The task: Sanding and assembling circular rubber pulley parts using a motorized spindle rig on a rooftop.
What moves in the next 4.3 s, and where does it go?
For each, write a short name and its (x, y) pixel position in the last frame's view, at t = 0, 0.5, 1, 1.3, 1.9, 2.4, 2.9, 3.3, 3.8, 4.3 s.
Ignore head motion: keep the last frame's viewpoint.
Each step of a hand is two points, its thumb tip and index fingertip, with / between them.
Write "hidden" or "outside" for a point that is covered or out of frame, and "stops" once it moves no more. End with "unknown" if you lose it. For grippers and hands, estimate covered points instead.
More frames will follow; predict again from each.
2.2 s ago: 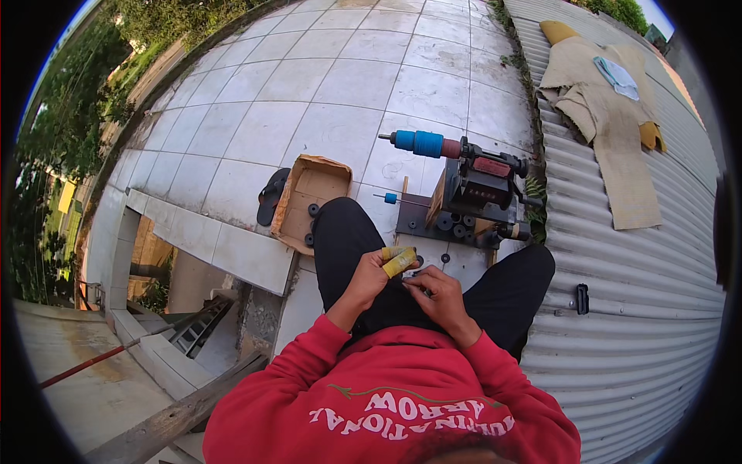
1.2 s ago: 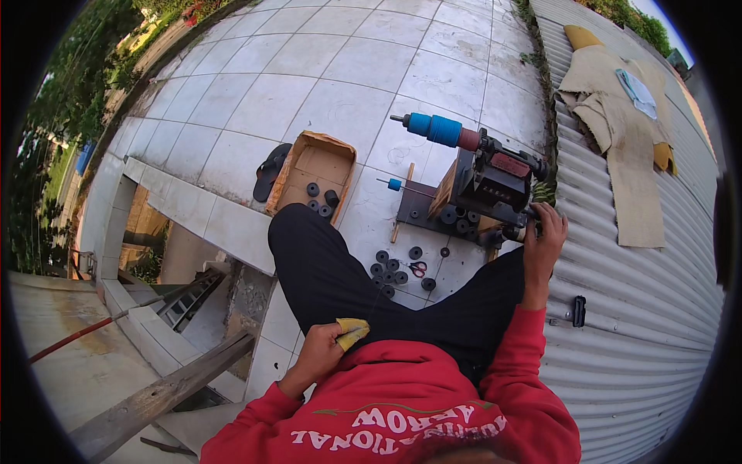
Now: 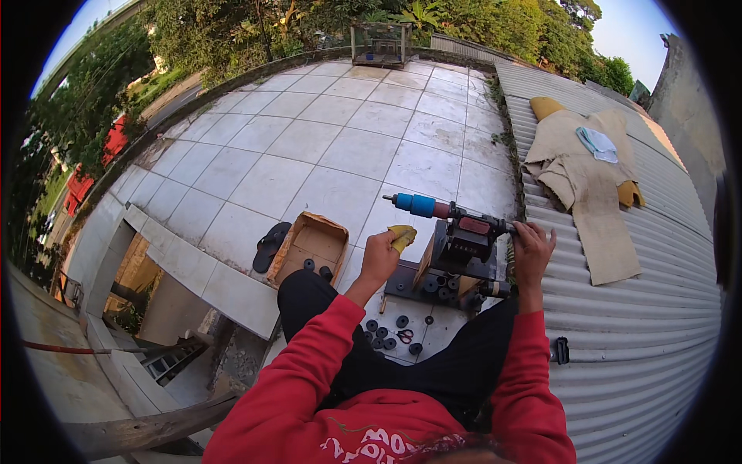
left hand: (407, 239)/(410, 231) (413, 227)/(416, 218) (414, 230)/(415, 221) (415, 232)/(415, 222) (415, 231)/(414, 220) (388, 238)/(389, 228) (408, 194)/(413, 193) (410, 191)/(415, 193) (414, 196)/(420, 192) (421, 202)/(424, 194)
right hand: (515, 235)/(516, 222) (515, 232)/(515, 219) (420, 212)/(419, 193) (417, 207)/(419, 198) (418, 201)/(419, 191) (415, 207)/(418, 195) (415, 199)/(419, 189) (416, 208)/(421, 192) (417, 206)/(425, 177) (424, 229)/(426, 218)

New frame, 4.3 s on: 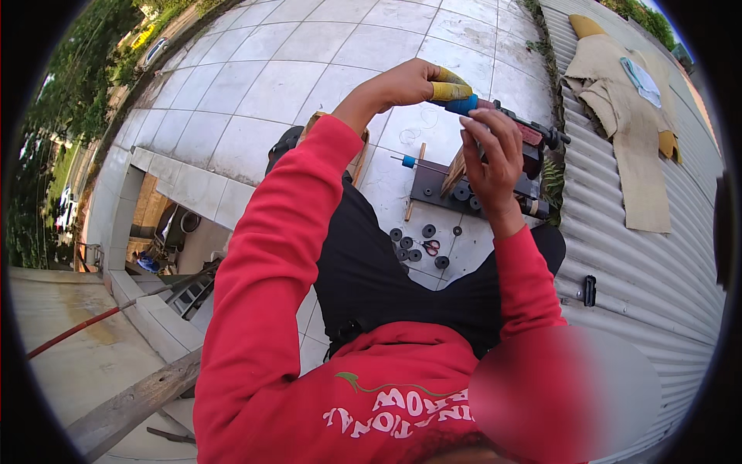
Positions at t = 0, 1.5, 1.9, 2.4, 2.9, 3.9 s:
large blue thread spool: (460, 103) (475, 109) stops
right hand: (462, 131)/(467, 118) (413, 169)/(414, 158) (414, 168)/(415, 160) (414, 166)/(417, 162) (413, 173)/(415, 168) (410, 208)/(410, 204)

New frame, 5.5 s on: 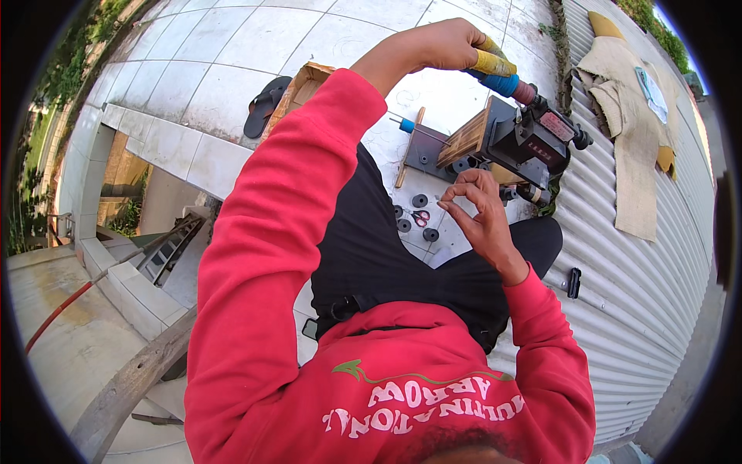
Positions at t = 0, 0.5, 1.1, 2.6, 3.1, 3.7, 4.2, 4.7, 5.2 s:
black winding machine crank handle: (587, 138) (587, 138) (587, 138) (587, 138) (587, 138) (587, 138) (587, 138) (587, 138) (570, 134)
small blue thread spool: (407, 125) (407, 125) (407, 125) (407, 125) (407, 125) (412, 132) (426, 132) hidden hidden
large blue thread spool: (502, 82) (500, 83) (492, 82) (496, 80) (488, 74) (481, 78) (480, 74) (480, 76) (475, 74)
left hand: (495, 68)/(491, 57) (493, 70)/(496, 62) (491, 71)/(498, 64) (484, 79)/(491, 68) (443, 3)/(457, 9) (404, 139)/(407, 126) (399, 122)/(402, 97) (468, 132)/(471, 112) (457, 129)/(460, 118)
right hand: (444, 208)/(449, 197) (499, 133)/(505, 124) (503, 95)/(509, 89) (520, 72)/(515, 65) (490, 76)/(504, 68) (486, 78)/(496, 71) (483, 74)/(494, 71) (598, 126)/(598, 110) (565, 131)/(565, 119)

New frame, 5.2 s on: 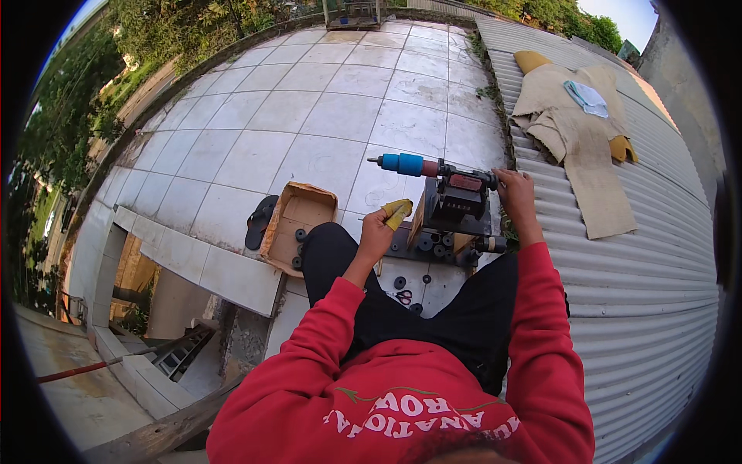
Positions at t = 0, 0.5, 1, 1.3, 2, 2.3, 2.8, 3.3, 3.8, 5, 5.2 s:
black winding machine crank handle: (500, 180) (494, 200) (498, 206) (502, 178) (497, 211) (502, 180) (490, 222) (499, 180) (495, 217) (505, 194) (500, 177)
left hand: (405, 213)/(406, 203) (404, 215)/(407, 206) (402, 219)/(407, 211) (403, 220)/(405, 210) (405, 225)/(408, 216) (403, 227)/(406, 217) (404, 231)/(407, 221) stops
right hand: (497, 180)/(494, 170) (489, 203)/(488, 195) (503, 212)/(502, 199) (501, 181)/(500, 170) (502, 217)/(501, 205) (499, 181)/(499, 169) (491, 225)/(490, 213) (496, 182)/(497, 171) (497, 223)/(497, 210) (505, 197)/(505, 183) (499, 182)/(500, 168)

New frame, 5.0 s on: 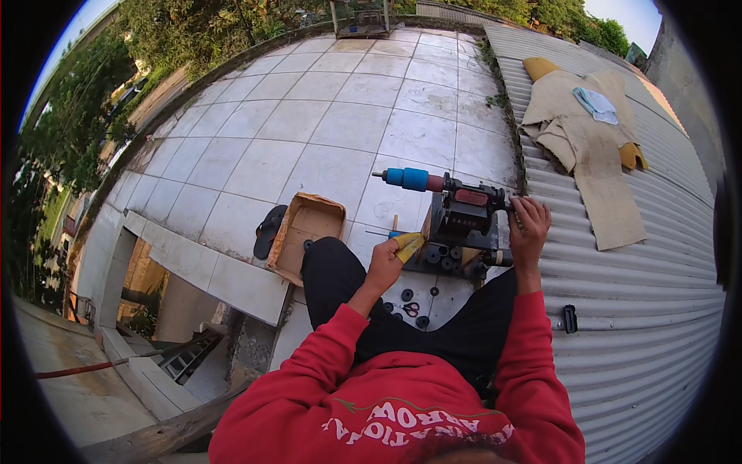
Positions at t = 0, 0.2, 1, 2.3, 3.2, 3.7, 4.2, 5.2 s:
black winding machine crank handle: (512, 209) (508, 190) (514, 207) (507, 211) (505, 195) (502, 231) (505, 195) (506, 227)
left hand: (414, 249)/(418, 237) (412, 247)/(417, 236) (407, 242)/(409, 233) stops
right hand: (512, 211)/(513, 197) (507, 195)/(507, 181) (512, 209)/(515, 193) (501, 209)/(503, 197) (502, 198)/(503, 187) (502, 236)/(504, 223) (502, 197)/(503, 183) (508, 233)/(509, 222)

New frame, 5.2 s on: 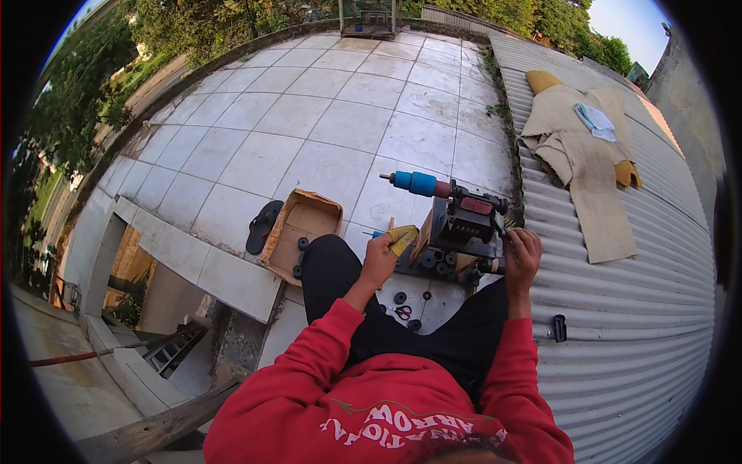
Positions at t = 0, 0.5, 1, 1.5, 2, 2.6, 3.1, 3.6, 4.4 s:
black winding machine crank handle: (506, 235) (504, 217) (508, 222) (496, 238) (510, 201) (503, 239) (504, 219) (507, 229) (500, 243)
right hand: (507, 242)/(509, 231) (499, 217)/(501, 207) (511, 229)/(514, 217) (493, 236)/(494, 225) (510, 207)/(512, 193) (506, 244)/(509, 232) (500, 217)/(502, 206) (510, 236)/(513, 224) (500, 247)/(502, 237)

